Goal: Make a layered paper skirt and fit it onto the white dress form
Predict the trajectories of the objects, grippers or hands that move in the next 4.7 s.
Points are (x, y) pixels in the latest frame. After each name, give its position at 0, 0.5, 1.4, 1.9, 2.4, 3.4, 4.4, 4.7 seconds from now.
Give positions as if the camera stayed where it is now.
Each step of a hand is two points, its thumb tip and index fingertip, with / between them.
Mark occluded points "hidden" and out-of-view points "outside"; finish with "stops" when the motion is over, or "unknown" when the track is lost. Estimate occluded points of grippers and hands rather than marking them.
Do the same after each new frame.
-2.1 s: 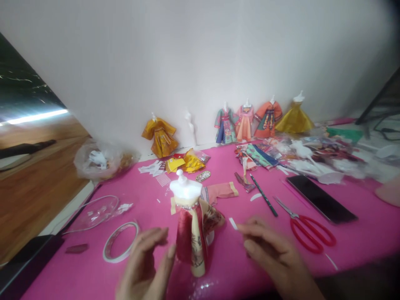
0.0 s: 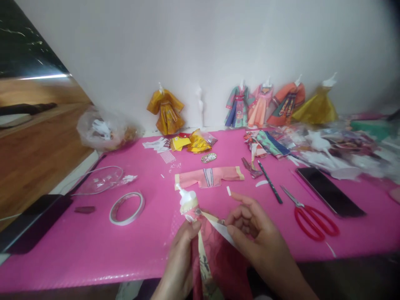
white dress form with red and cream skirt: (202, 243) (202, 249) (204, 254) (204, 255) (204, 255) (202, 255) (202, 243) (201, 240)
small white strip of tape: (229, 191) (224, 199) hidden hidden hidden hidden hidden hidden
right hand: (226, 224)/(228, 199) (222, 226)/(224, 205) (227, 236)/(232, 246) (222, 234)/(224, 245) (221, 236)/(224, 249) (221, 236)/(223, 245) (221, 228)/(223, 235) (220, 227)/(219, 231)

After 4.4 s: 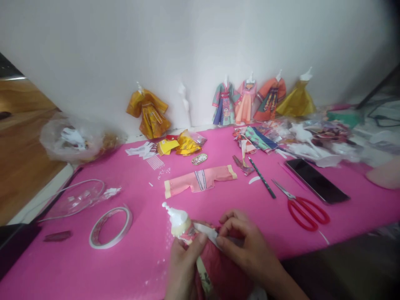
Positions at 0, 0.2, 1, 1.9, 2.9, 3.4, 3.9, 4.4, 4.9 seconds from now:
white dress form with red and cream skirt: (199, 257) (198, 253) (197, 246) (199, 248) (209, 251) (210, 251) (210, 252) (211, 255) (210, 256)
right hand: (218, 237)/(221, 244) (217, 235)/(216, 239) (220, 233)/(222, 239) (216, 227)/(221, 238) (221, 233)/(220, 236) (228, 234)/(230, 235) (226, 234)/(232, 247) (225, 235)/(230, 247) (228, 238)/(230, 247)

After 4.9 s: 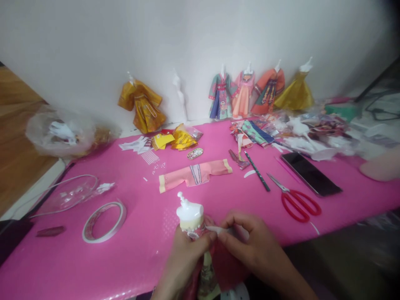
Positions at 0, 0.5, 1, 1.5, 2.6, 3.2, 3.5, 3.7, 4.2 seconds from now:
right hand: (219, 231)/(221, 240) (221, 229)/(224, 239) (221, 227)/(225, 238) (225, 227)/(231, 238) (226, 229)/(230, 237) (225, 231)/(230, 238) (222, 232)/(229, 239) stops

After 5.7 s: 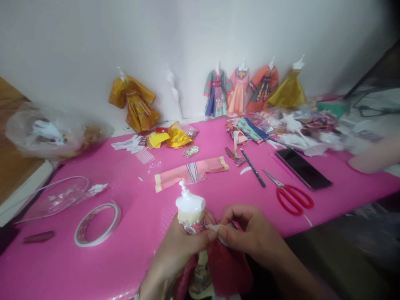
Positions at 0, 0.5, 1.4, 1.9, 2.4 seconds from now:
white dress form with red and cream skirt: (199, 242) (199, 238) (199, 232) (193, 234) (197, 240)
left hand: (217, 233)/(210, 234) (218, 229)/(208, 229) (217, 223)/(209, 225) (208, 219)/(199, 224) (215, 224)/(210, 222)
right hand: (217, 231)/(223, 238) (218, 226)/(222, 233) (219, 222)/(220, 228) (236, 214)/(239, 219) (227, 226)/(224, 236)

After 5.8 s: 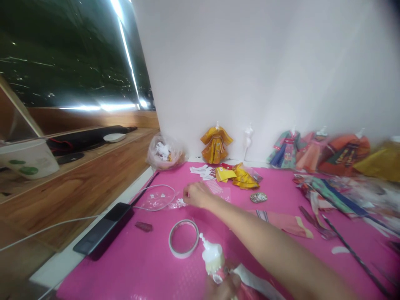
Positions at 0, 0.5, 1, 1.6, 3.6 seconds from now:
white dress form with red and cream skirt: hidden (235, 294) (278, 298) (346, 266) (310, 251)
right hand: (182, 197)/(183, 193) (234, 228)/(229, 235) outside/(286, 271) (379, 270)/(378, 272) (363, 288)/(337, 262)

